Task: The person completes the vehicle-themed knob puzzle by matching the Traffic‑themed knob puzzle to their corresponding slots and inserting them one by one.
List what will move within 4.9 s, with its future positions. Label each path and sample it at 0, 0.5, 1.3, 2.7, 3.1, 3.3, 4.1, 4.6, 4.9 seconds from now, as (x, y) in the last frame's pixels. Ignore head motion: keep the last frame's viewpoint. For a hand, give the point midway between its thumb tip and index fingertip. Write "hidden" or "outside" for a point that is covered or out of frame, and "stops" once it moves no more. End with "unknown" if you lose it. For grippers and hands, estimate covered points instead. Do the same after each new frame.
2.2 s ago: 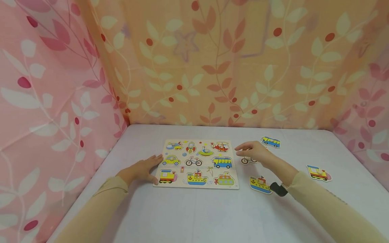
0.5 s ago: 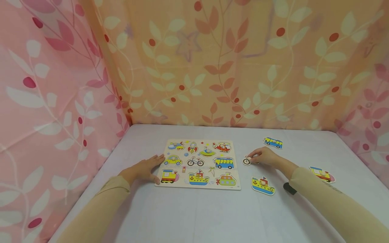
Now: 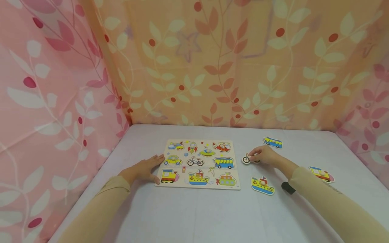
bicycle puzzle piece: (250, 159) (244, 158) (231, 157) (207, 161) (203, 161) (200, 161) (195, 161) stops
right hand: (248, 159) (242, 157) (228, 157) (205, 159) (200, 160) (197, 161) (192, 162) (202, 154) (213, 152)

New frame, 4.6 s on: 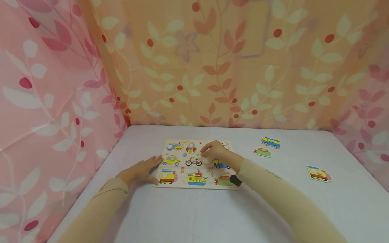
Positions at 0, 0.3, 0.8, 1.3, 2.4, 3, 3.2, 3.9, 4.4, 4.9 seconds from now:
right hand: (200, 154) (212, 152) (231, 152) (248, 148) (274, 140) (275, 139) (275, 140) (273, 142) stops

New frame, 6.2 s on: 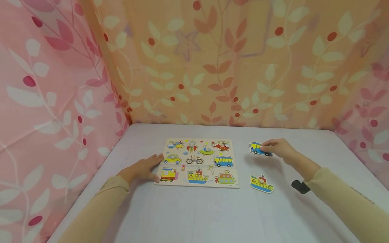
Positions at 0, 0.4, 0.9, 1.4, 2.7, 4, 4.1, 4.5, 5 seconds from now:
blue bus puzzle piece: (261, 149) (255, 150) (245, 154) (235, 157) (223, 161) stops
right hand: (261, 147) (255, 148) (245, 153) (235, 155) (222, 159) (229, 156) (233, 154) (254, 154) (276, 158)

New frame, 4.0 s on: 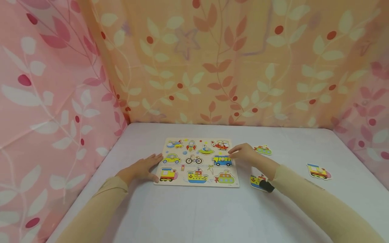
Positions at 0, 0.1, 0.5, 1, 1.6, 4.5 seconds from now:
yellow and red train puzzle piece: (318, 171) (318, 171) (318, 171) (318, 171) (318, 171) (290, 163)
right hand: (229, 156) (233, 154) (254, 153) (276, 158) (294, 159) (290, 163)

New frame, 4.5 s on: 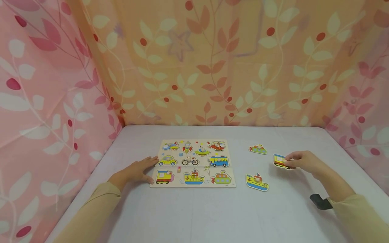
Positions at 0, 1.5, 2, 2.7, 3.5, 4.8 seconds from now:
yellow and red train puzzle piece: (284, 162) (243, 161) (232, 161) (221, 165) (204, 170) (180, 174)
right hand: (285, 162) (241, 162) (231, 162) (220, 166) (203, 170) (179, 175)

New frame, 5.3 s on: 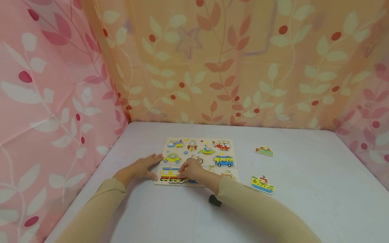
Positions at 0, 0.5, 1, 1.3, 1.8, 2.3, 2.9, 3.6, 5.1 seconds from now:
yellow and red train puzzle piece: (177, 175) (173, 174) (168, 174) stops
right hand: (176, 176) (172, 175) (167, 175) (167, 175) (170, 175) (189, 160) (223, 155) (251, 166) (262, 184)

